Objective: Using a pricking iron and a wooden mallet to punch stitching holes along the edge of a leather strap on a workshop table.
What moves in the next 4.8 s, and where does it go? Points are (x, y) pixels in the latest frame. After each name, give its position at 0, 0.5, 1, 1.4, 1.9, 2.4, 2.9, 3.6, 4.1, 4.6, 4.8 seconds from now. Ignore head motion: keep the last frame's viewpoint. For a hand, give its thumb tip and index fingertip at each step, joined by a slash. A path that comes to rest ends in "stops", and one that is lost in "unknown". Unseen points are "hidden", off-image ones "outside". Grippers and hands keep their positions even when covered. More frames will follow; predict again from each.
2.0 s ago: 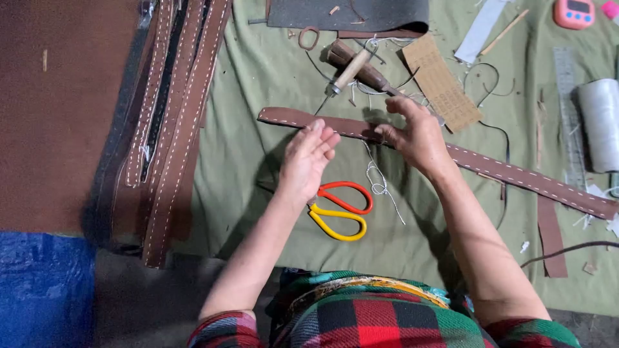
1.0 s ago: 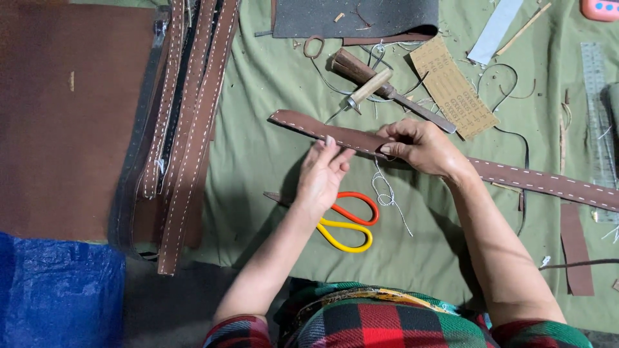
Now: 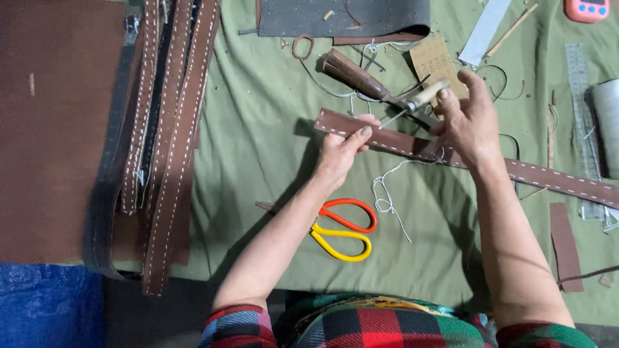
brown leather strap with white stitching: (466, 160) (460, 156) (460, 154) (457, 155) (452, 153) (454, 152) (452, 155) stops
awl with pale wooden handle: (424, 98) (427, 84) (436, 118) (421, 114) (433, 92) (462, 68) (442, 81) (439, 84) (436, 87) (438, 91) (439, 85)
left hand: (369, 127)/(370, 116) (369, 128)/(367, 117) (364, 124)/(369, 119) (367, 127)/(369, 121) (362, 126)/(363, 117) (362, 125)/(360, 116) (363, 126)/(360, 115) (361, 119)/(364, 120) (360, 130)/(356, 123) (342, 130)/(338, 115) (357, 141)/(354, 124)
right hand: (440, 89)/(460, 73) (439, 89)/(467, 69) (421, 155)/(414, 151) (407, 160)/(415, 134) (434, 134)/(437, 131) (479, 108)/(483, 112) (454, 109)/(458, 115) (446, 108)/(451, 117) (438, 112)/(446, 120) (422, 128)/(441, 113) (424, 124)/(435, 114)

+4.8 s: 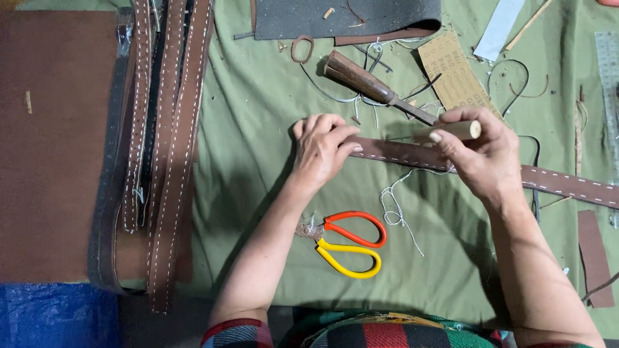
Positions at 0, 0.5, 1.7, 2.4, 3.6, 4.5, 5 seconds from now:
brown leather strap with white stitching: (460, 162) (460, 163) (459, 163) (458, 163) (477, 170) stops
awl with pale wooden handle: (447, 132) (442, 126) (434, 125) (432, 126) (378, 112) (391, 108) (373, 108)
left hand: (361, 149)/(357, 132) (358, 148)/(359, 139) (359, 144)/(361, 138) (360, 144)/(360, 138) (393, 125)/(389, 98) (405, 122)/(404, 98) (386, 118)/(389, 99)
right hand: (433, 134)/(445, 123) (434, 115)/(429, 120) (417, 118)/(416, 122) (410, 121)/(411, 125) (376, 161)/(390, 127) outside/(247, 317) outside

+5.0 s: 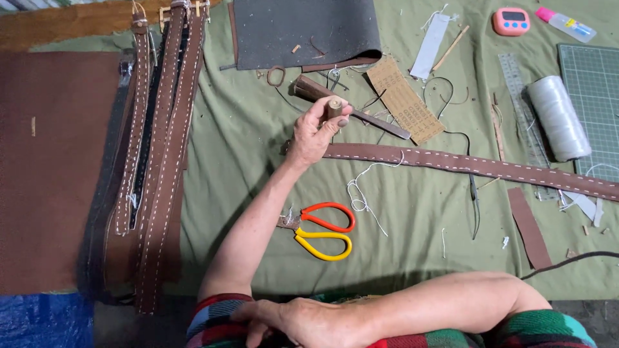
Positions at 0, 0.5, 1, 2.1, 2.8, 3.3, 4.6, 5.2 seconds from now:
brown leather strap with white stitching: (428, 159) (428, 159) (428, 159) (428, 159) (428, 159) (428, 159) (415, 163) (412, 162)
awl with pale wooden handle: (334, 110) (332, 107) (335, 118) (325, 116) (330, 120) (323, 122) (376, 133) (371, 127)
chisel with thick dark wooden handle: (340, 106) (340, 106) (340, 106) (350, 103) (389, 72) (374, 109) stops
left hand: (344, 117)/(345, 104) (343, 116)/(343, 101) (349, 125)/(346, 108) (342, 128)/(339, 123) (342, 131)/(339, 112) (337, 132)/(329, 123) (327, 171)/(326, 152) (327, 171)/(327, 150)
right hand: outside/(232, 316) outside/(219, 333) (366, 78)/(360, 76) (358, 133)/(351, 84) (389, 89)/(392, 56) (325, 131)/(299, 108) (376, 126)/(377, 120) (365, 132)/(366, 120)

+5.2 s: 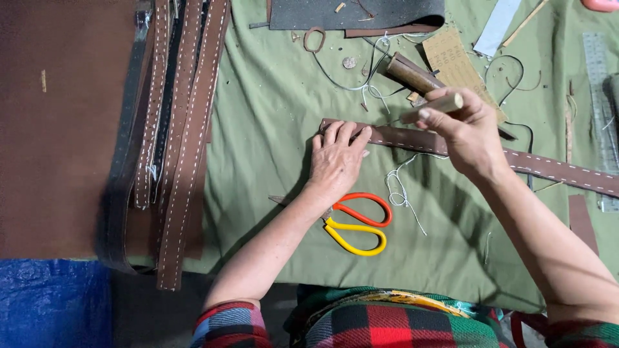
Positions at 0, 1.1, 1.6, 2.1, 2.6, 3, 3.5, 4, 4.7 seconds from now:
brown leather strap with white stitching: (464, 151) (463, 144) (449, 140) (464, 145) (460, 142) (455, 143) stops
awl with pale wooden handle: (431, 109) (398, 153) (430, 95) (437, 101) (426, 113) (433, 97) (430, 108) (435, 107) (418, 119)
right hand: (423, 114)/(427, 100) (382, 161)/(380, 154) (428, 100)/(433, 87) (421, 100)/(423, 97) (397, 126)/(408, 105) (414, 99)/(420, 88) (418, 121)/(426, 102) (416, 117)/(428, 101) (392, 132)/(401, 108)

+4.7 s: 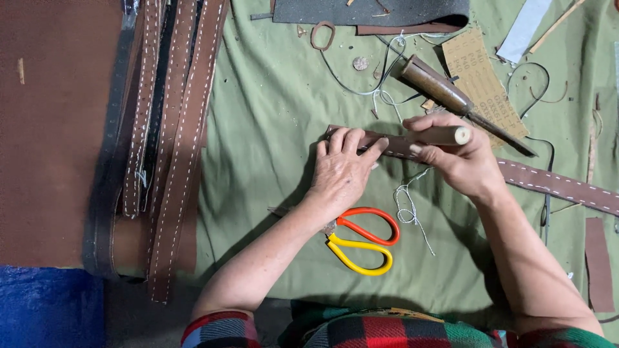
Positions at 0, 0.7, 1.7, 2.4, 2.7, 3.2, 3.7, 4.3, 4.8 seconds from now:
brown leather strap with white stitching: (472, 162) (465, 161) (465, 159) (464, 160) (476, 161) (500, 180) stops
awl with pale wooden handle: (435, 136) (503, 112) (452, 114) (445, 118) (423, 115) (396, 110) (401, 116) (398, 116) (395, 112)
chisel with thick dark wooden handle: (457, 101) (457, 101) (457, 101) (457, 101) (457, 101) (457, 101) (458, 85) outside (456, 89)
left hand: (374, 166)/(382, 145) (373, 166)/(384, 144) (374, 166)/(383, 144) (374, 167)/(384, 143) (371, 153)/(374, 140) (425, 118)/(415, 92) (429, 119)/(424, 103) (415, 124)/(416, 106) (422, 116)/(418, 101)
right hand: (406, 149)/(416, 123) (462, 112)/(477, 99) (431, 106)/(432, 112) (407, 121)/(419, 110) (394, 129)/(401, 121) (392, 139)/(401, 123) (454, 103)/(462, 64) outside/(618, 132) (454, 107)/(459, 74)

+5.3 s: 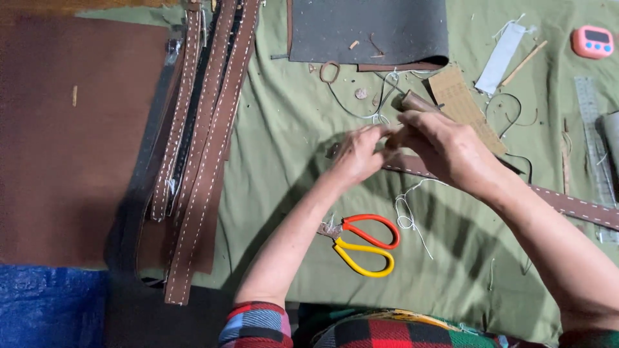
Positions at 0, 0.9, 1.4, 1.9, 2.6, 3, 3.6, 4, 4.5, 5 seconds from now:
brown leather strap with white stitching: (474, 181) (483, 179) (472, 176) (465, 174) (463, 173) (462, 171) (462, 172) (474, 181) stops
awl with pale wooden handle: (395, 141) (412, 167) (430, 161) (417, 162) (416, 160) (409, 148) (383, 123) (383, 122) (385, 126) (381, 126)
chisel with thick dark wooden handle: (428, 110) (428, 110) (428, 110) (428, 110) (428, 110) (428, 110) (433, 117) (435, 120) (406, 115) (409, 107)
left hand: (395, 151)/(395, 138) (368, 152)/(371, 149) (369, 156)/(369, 145) (370, 157)/(368, 145) (370, 156)/(369, 145) (370, 155)/(369, 144) (395, 138)/(390, 122) (393, 140)/(389, 123) (387, 140)/(391, 124) (381, 142)/(384, 135)
right hand: (395, 142)/(390, 117) (429, 178)/(412, 169) (435, 169)/(436, 157) (425, 169)/(423, 157) (422, 167)/(419, 156) (415, 151)/(413, 147) (389, 94)/(379, 86) (436, 135)/(442, 107) (396, 162)/(408, 82) (423, 104)/(407, 91)

